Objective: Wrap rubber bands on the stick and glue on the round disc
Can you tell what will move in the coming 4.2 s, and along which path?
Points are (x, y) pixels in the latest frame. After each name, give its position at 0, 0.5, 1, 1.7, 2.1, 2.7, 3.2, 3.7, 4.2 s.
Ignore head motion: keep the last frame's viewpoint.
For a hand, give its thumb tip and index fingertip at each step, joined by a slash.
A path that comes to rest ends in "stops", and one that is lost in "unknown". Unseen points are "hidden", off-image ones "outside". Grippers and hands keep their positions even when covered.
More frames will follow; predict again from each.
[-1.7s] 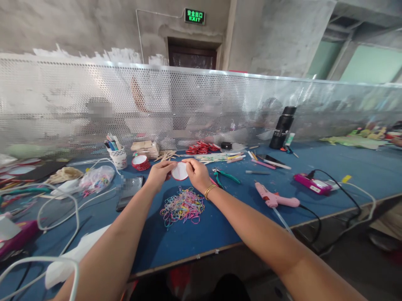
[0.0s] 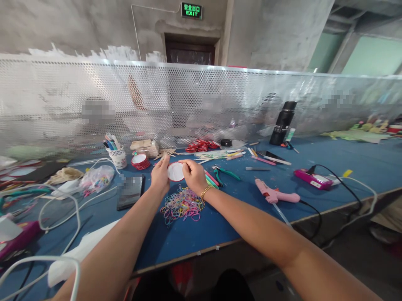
white round disc with red rim: (176, 172) (178, 169) (182, 166) (172, 166) (173, 166) (175, 168) stops
left hand: (170, 155)/(171, 162) (172, 158)/(175, 164) (174, 158)/(179, 164) (170, 165)/(169, 164) (173, 167)/(170, 164) (173, 169)/(170, 158) (179, 169)/(179, 165) (187, 168)/(183, 168) (185, 168)/(183, 165)
right hand: (184, 164)/(178, 163) (187, 162)/(182, 160) (191, 160)/(185, 157) (181, 185)/(177, 184) (182, 185)/(180, 187) (184, 185)/(183, 187) (184, 168)/(183, 165) (185, 167)/(182, 162) (182, 170)/(181, 165)

